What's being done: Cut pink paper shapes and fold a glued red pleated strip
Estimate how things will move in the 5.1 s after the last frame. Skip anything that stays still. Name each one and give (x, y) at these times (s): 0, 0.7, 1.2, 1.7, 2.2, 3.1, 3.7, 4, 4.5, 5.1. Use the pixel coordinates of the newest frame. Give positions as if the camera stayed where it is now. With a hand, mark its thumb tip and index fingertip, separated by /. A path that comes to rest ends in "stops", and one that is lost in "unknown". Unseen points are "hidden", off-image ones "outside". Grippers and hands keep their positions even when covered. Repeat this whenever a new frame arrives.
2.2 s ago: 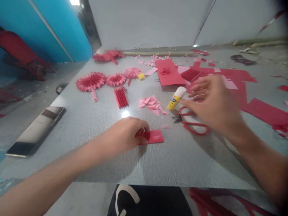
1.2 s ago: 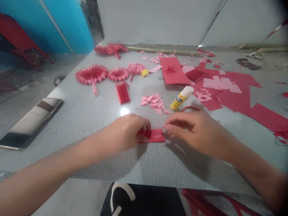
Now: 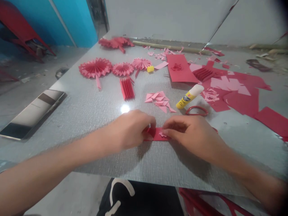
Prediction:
left hand: (148, 134)/(150, 135) (147, 135)/(150, 135) (147, 135)/(150, 135) (147, 134)/(149, 135) (147, 134)/(149, 135) (146, 134)/(149, 135) (148, 134)/(150, 134) (148, 134)/(149, 135) (149, 133)/(151, 134) (157, 142)/(153, 131)
right hand: (164, 130)/(164, 133) (163, 130)/(163, 133) (163, 131)/(164, 132) (159, 131)/(168, 128) (160, 129)/(167, 127) (162, 135)/(169, 130) (162, 130)/(170, 126) (162, 131)/(169, 127) (166, 134)/(170, 128) (172, 116)/(179, 117)

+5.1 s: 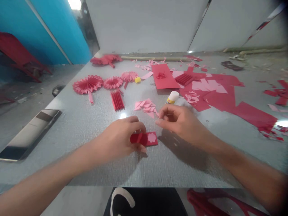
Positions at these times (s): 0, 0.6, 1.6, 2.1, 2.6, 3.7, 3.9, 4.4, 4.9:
red pleated paper strip: (144, 139) (143, 136) (143, 128) (143, 128) (144, 129) (147, 128) (148, 128) (147, 124) (146, 123)
small pink paper flower cutout: (152, 138) (150, 135) (141, 140) (135, 142) (137, 142) hidden hidden hidden hidden
left hand: (146, 147)/(142, 137) (141, 135)/(140, 137) (150, 130)/(151, 129) (151, 133)/(146, 130) (151, 129)/(150, 123) (154, 137)/(145, 126) (154, 132)/(148, 122) (150, 123)/(148, 115) (150, 122)/(148, 111)
right hand: (156, 122)/(162, 121) (152, 141)/(150, 130) (154, 125)/(155, 117) (149, 128)/(148, 118) (152, 123)/(150, 116) (146, 125)/(146, 122) (149, 122)/(147, 121) (145, 133)/(144, 117) (149, 125)/(147, 118)

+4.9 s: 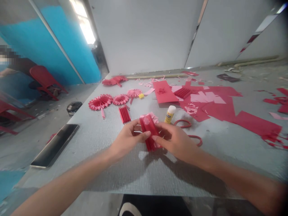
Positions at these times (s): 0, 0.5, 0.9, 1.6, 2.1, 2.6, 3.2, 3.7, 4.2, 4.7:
red pleated paper strip: (150, 133) (149, 131) (149, 131) (150, 132) (151, 130) (149, 137) (151, 127) (152, 131) (149, 133) (146, 134)
left hand: (153, 132)/(152, 123) (151, 130)/(149, 123) (152, 131)/(150, 123) (152, 131)/(152, 123) (152, 129)/(147, 122) (147, 129)/(145, 132) (145, 129)/(145, 123) (146, 129)/(144, 130) (144, 136)/(147, 129) (141, 134)/(142, 131)
right hand: (153, 135)/(151, 129) (151, 139)/(150, 129) (153, 137)/(149, 127) (152, 137)/(149, 128) (157, 133)/(153, 122) (158, 133)/(152, 133) (164, 127)/(163, 121) (163, 128)/(164, 122) (162, 132)/(157, 122) (164, 133)/(158, 123)

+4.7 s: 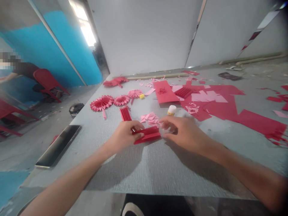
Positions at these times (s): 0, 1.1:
red pleated paper strip: (147, 134) (132, 136)
left hand: (142, 134)/(144, 131) (111, 120)/(109, 118)
right hand: (165, 133)/(159, 123) (166, 132)/(162, 131)

